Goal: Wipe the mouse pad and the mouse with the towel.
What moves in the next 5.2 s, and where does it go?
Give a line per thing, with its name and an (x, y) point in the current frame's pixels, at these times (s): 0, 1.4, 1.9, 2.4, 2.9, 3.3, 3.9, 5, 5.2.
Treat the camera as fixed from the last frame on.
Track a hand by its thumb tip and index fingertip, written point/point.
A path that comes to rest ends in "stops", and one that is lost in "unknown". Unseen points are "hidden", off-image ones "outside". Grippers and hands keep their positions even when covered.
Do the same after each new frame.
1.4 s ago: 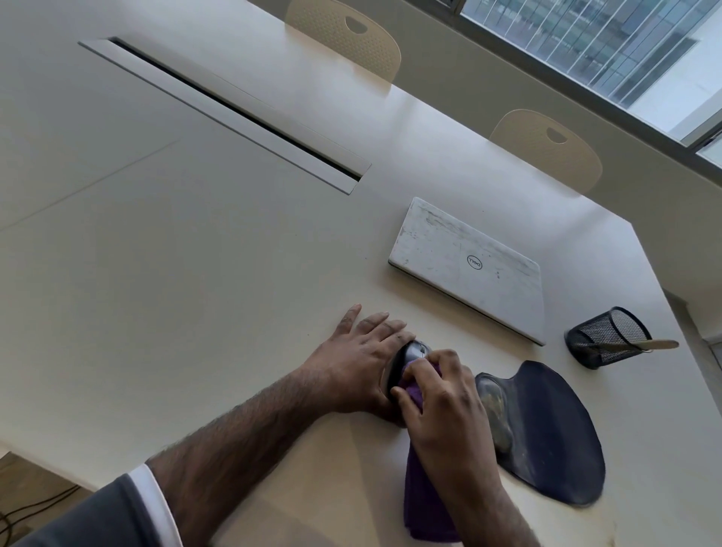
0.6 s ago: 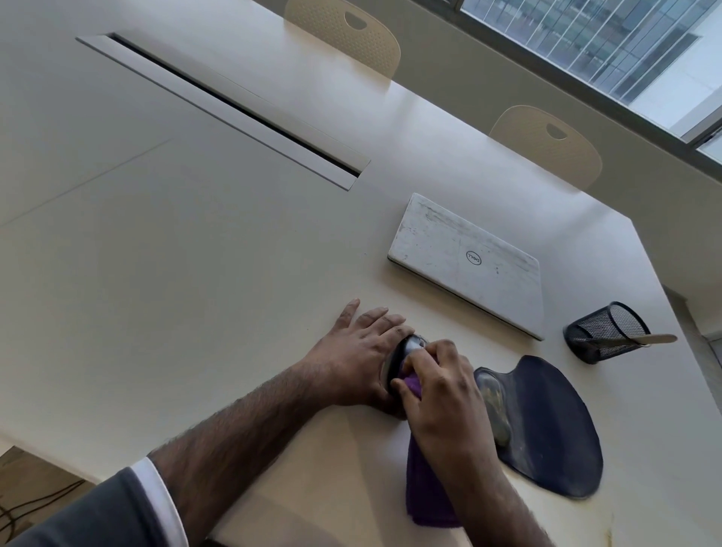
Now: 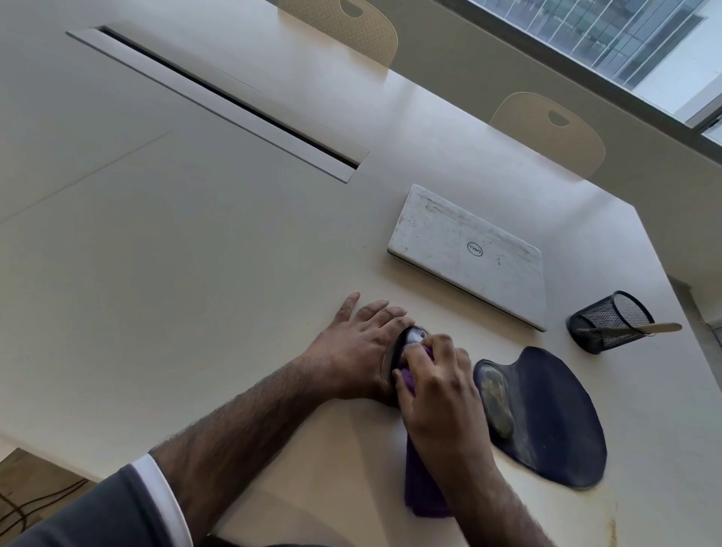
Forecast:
purple towel: (422, 471) (418, 464) (423, 460) (437, 425) (435, 465) (446, 440) (444, 423) (450, 442) (451, 429)
left hand: (410, 385)/(412, 311) (413, 395)/(412, 311) (412, 395)/(411, 311) (414, 400)/(412, 311) (417, 398)/(410, 311) (423, 387)/(409, 311) (423, 388)/(399, 283) (417, 377)/(396, 289) (424, 385)/(397, 291)
right hand: (397, 382)/(408, 364) (400, 385)/(409, 363) (401, 380)/(408, 361) (445, 342)/(446, 324) (414, 379)/(408, 359) (416, 349)/(406, 335) (405, 328)/(399, 332) (399, 360)/(388, 353) (406, 333)/(397, 332)

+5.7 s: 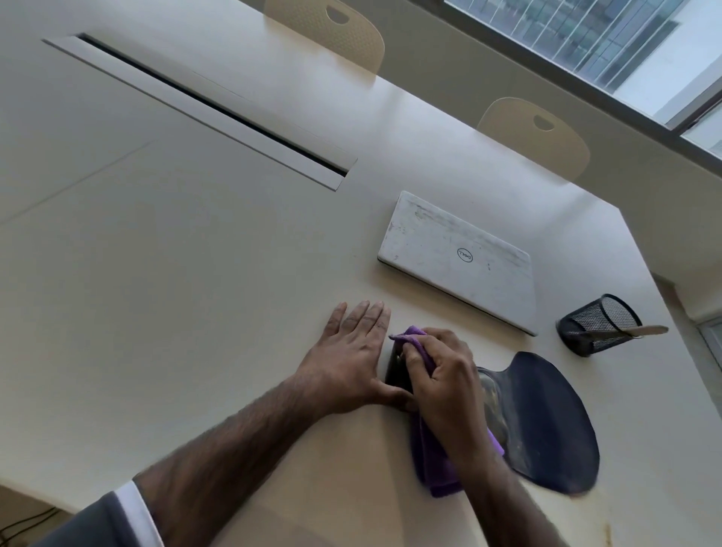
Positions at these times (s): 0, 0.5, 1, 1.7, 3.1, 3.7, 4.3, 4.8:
purple towel: (431, 445) (429, 476) (463, 440) (419, 441) outside outside outside outside
black computer mouse: (398, 367) (407, 370) (394, 373) (383, 360) stops
left hand: (416, 395)/(387, 300) (415, 415)/(403, 310) (400, 417)/(416, 317) (394, 402)/(400, 306) (435, 502)/(395, 430) (442, 509)/(400, 430) stops
right hand: (411, 352)/(403, 338) (425, 400)/(425, 363) (467, 353)/(477, 339) (404, 391)/(419, 335) outside outside outside outside

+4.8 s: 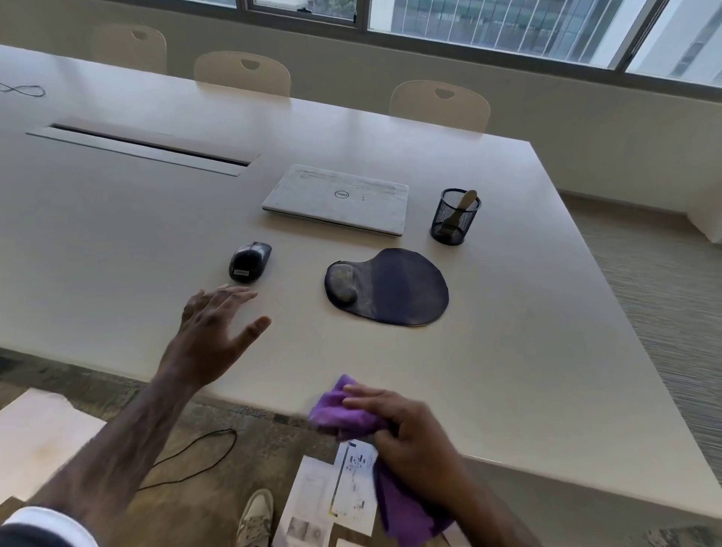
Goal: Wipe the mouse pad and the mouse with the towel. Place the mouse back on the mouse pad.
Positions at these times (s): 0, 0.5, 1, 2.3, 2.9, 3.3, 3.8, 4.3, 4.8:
purple towel: (378, 451) (388, 443) (519, 342) (526, 331) stops
black computer mouse: (249, 262) (249, 262) (249, 262) (249, 262) (249, 262) (249, 262) (249, 262) (244, 253) (257, 249)
left hand: (264, 319)/(254, 293) (264, 321)/(254, 294) (264, 326)/(256, 296) (341, 305)/(336, 259) (337, 288)/(333, 258) (337, 284)/(333, 257) (231, 240)/(227, 216) (219, 245)/(223, 221) (227, 245)/(226, 222)
right hand: (378, 441)/(337, 406) (389, 423)/(346, 390) (527, 302)/(515, 282) (397, 320)/(426, 291) (398, 310)/(420, 290) (397, 306)/(420, 290) (310, 279)/(340, 255) (225, 261)/(246, 239) (248, 260)/(258, 238)

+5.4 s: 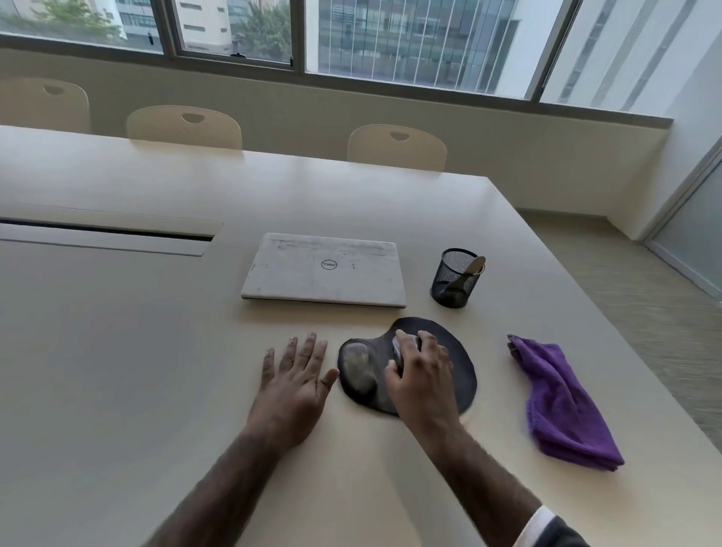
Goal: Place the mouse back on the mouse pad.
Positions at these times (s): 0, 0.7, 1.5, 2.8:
black computer mouse: (406, 353) (420, 358) (431, 361) (431, 361)
left hand: (334, 371)/(324, 333) (392, 405)/(365, 338) (393, 401)/(363, 331) (390, 383)/(362, 326)
right hand: (394, 367)/(401, 337) (402, 360)/(416, 332) (458, 414)/(464, 362) (461, 403)/(466, 355)

